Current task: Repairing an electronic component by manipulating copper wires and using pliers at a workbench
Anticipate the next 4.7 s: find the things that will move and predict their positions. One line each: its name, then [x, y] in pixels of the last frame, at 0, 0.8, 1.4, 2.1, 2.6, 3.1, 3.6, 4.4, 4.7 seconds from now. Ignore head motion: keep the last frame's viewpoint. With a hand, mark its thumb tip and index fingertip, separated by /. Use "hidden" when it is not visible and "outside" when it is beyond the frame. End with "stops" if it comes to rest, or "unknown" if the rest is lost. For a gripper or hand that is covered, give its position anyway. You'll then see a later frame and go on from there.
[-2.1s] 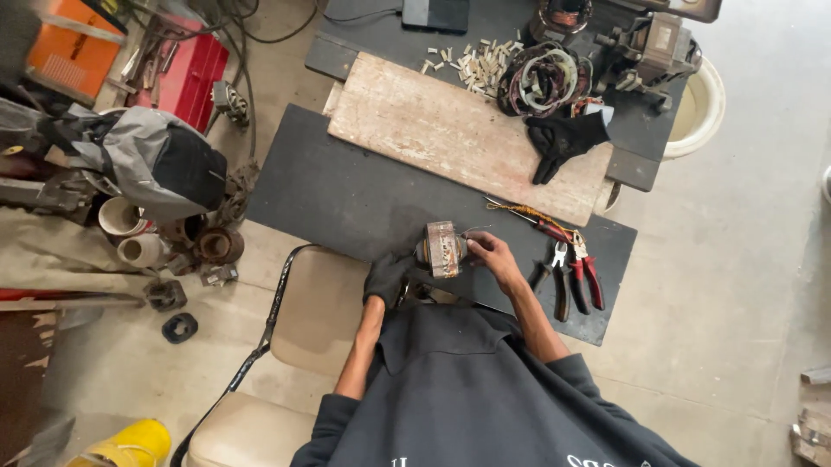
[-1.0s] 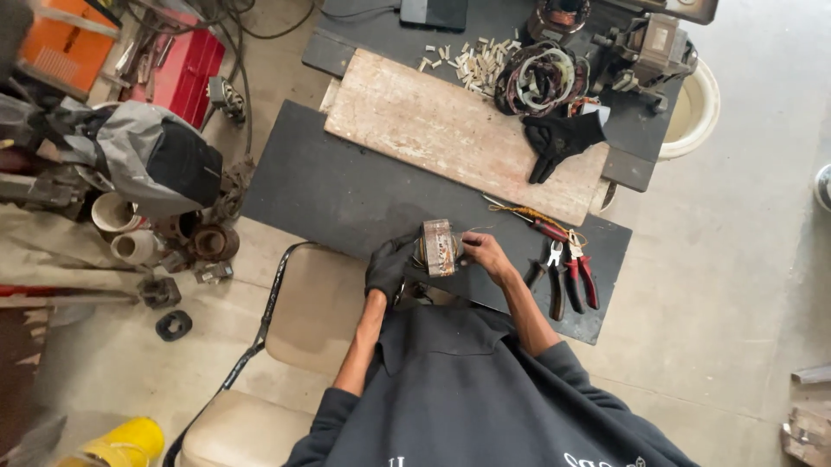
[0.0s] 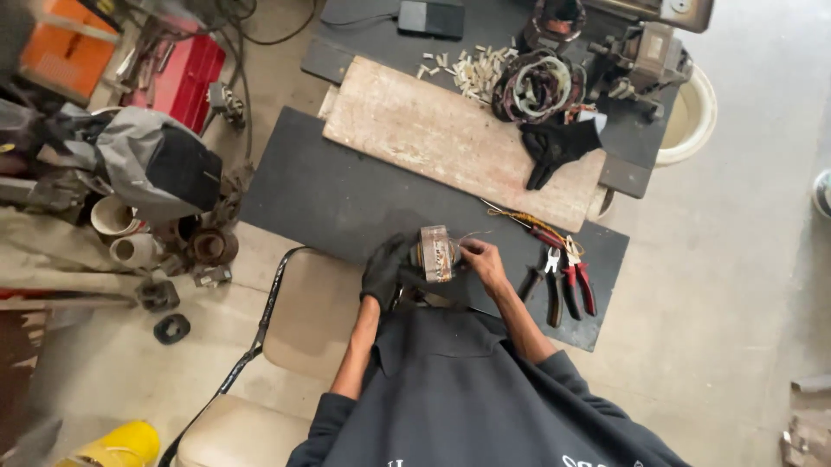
left hand: [413, 242]/[406, 235] [412, 240]/[408, 237] [415, 266]/[410, 261] [425, 245]/[418, 236] [402, 246]/[401, 244] [412, 243]/[409, 248] [411, 255]/[411, 251] [406, 241]/[407, 236] [402, 245]/[404, 240]

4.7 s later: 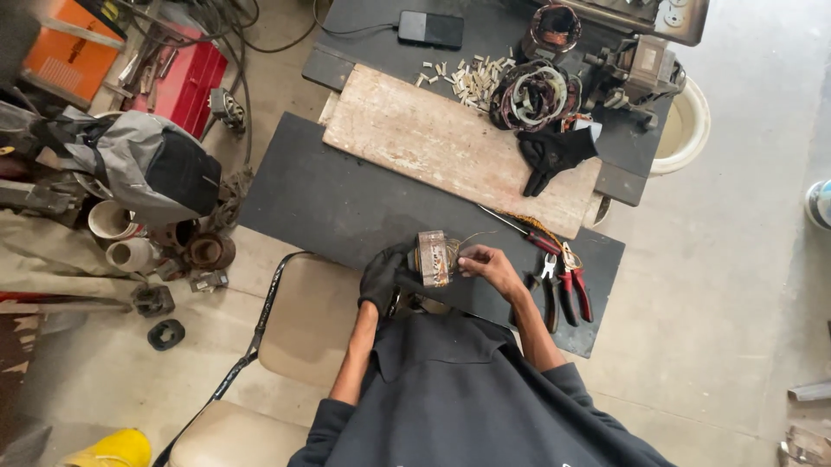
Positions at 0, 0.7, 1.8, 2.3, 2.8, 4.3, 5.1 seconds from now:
yellow wire-wrapped winding needle: [528, 222] [528, 222] [528, 222] [574, 207] [593, 216] outside outside
thin copper wire strand: [470, 236] [473, 237] [470, 252] [494, 251] [492, 259] outside outside
left hand: [400, 248]/[402, 244] [406, 257]/[405, 256] [417, 254]/[414, 247] [396, 250]/[393, 244] [441, 329]/[419, 304] outside outside
right hand: [458, 262]/[458, 253] [453, 253]/[453, 244] [499, 240]/[507, 218] [573, 230]/[587, 219] [589, 229]/[592, 217] outside outside

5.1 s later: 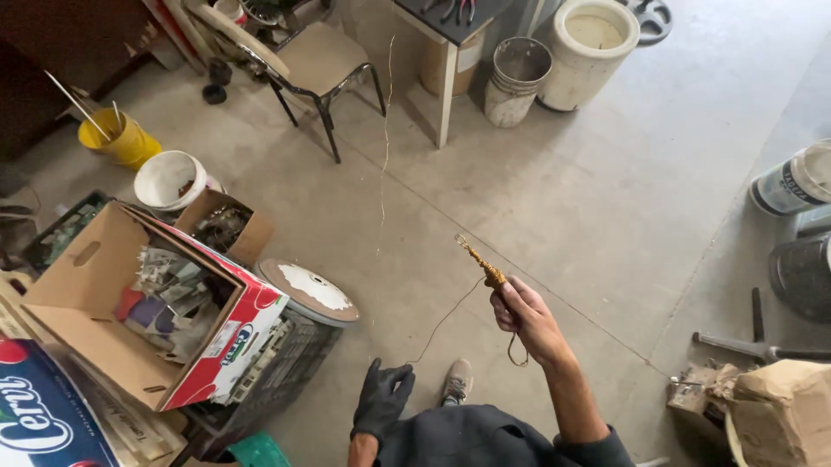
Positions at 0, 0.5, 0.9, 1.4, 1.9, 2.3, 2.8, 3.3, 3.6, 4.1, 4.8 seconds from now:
yellow wire-wrapped winding needle: [487, 269] outside [475, 345] [444, 359] [458, 315] [481, 315] [497, 382] [505, 225] [482, 216] [448, 145] [464, 117]
thin copper wire strand: [383, 214] [340, 292] [338, 309] [370, 278] [345, 238] [394, 225] [429, 225] [424, 163] [421, 146] [380, 82] [391, 15]
left hand: [413, 378]/[411, 367] [360, 359]/[368, 364] [361, 424]/[361, 448] [398, 405]/[396, 417] [429, 371]/[429, 384] [452, 365]/[455, 367] [480, 331]/[481, 335] [484, 260]/[487, 266] [471, 202]/[473, 209] [426, 160]/[437, 164] [444, 97]/[455, 99]
right hand: [504, 284]/[492, 290] outside [477, 362]/[464, 369] [443, 369]/[448, 375] [465, 334]/[472, 352] [498, 332]/[507, 352] [514, 363]/[527, 378] [521, 234]/[522, 252] [487, 205]/[490, 222] [460, 131]/[469, 150] [479, 88]/[490, 107]

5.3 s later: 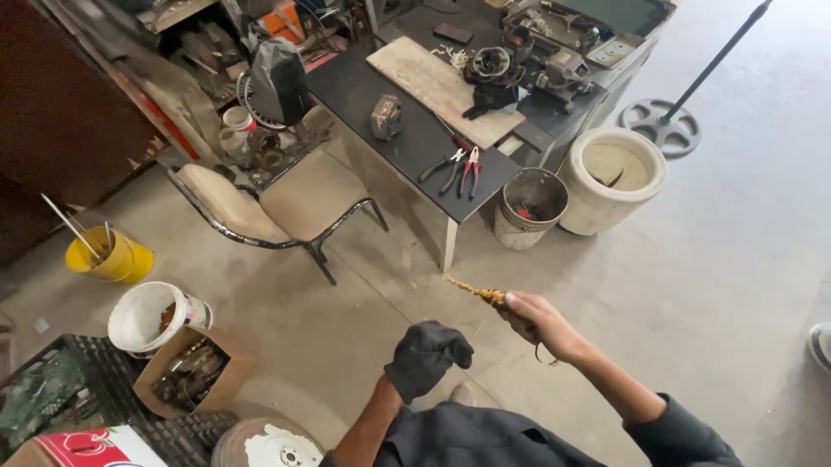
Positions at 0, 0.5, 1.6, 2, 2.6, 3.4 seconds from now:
yellow wire-wrapped winding needle: [488, 296] [457, 335] [426, 119] [446, 101] [447, 87] [438, 78]
thin copper wire strand: [410, 279] [409, 232] [377, 127] [380, 101] hidden hidden
left hand: [455, 345]/[463, 356] [446, 290]/[450, 295] [403, 155]/[400, 161] [431, 131]/[426, 136] [424, 103]/[428, 106] [412, 99]/[412, 107]
right hand: [504, 314]/[506, 337] [474, 309]/[487, 320] [436, 129]/[433, 150] [452, 106]/[448, 124] [452, 90]/[451, 104] [441, 81]/[433, 92]

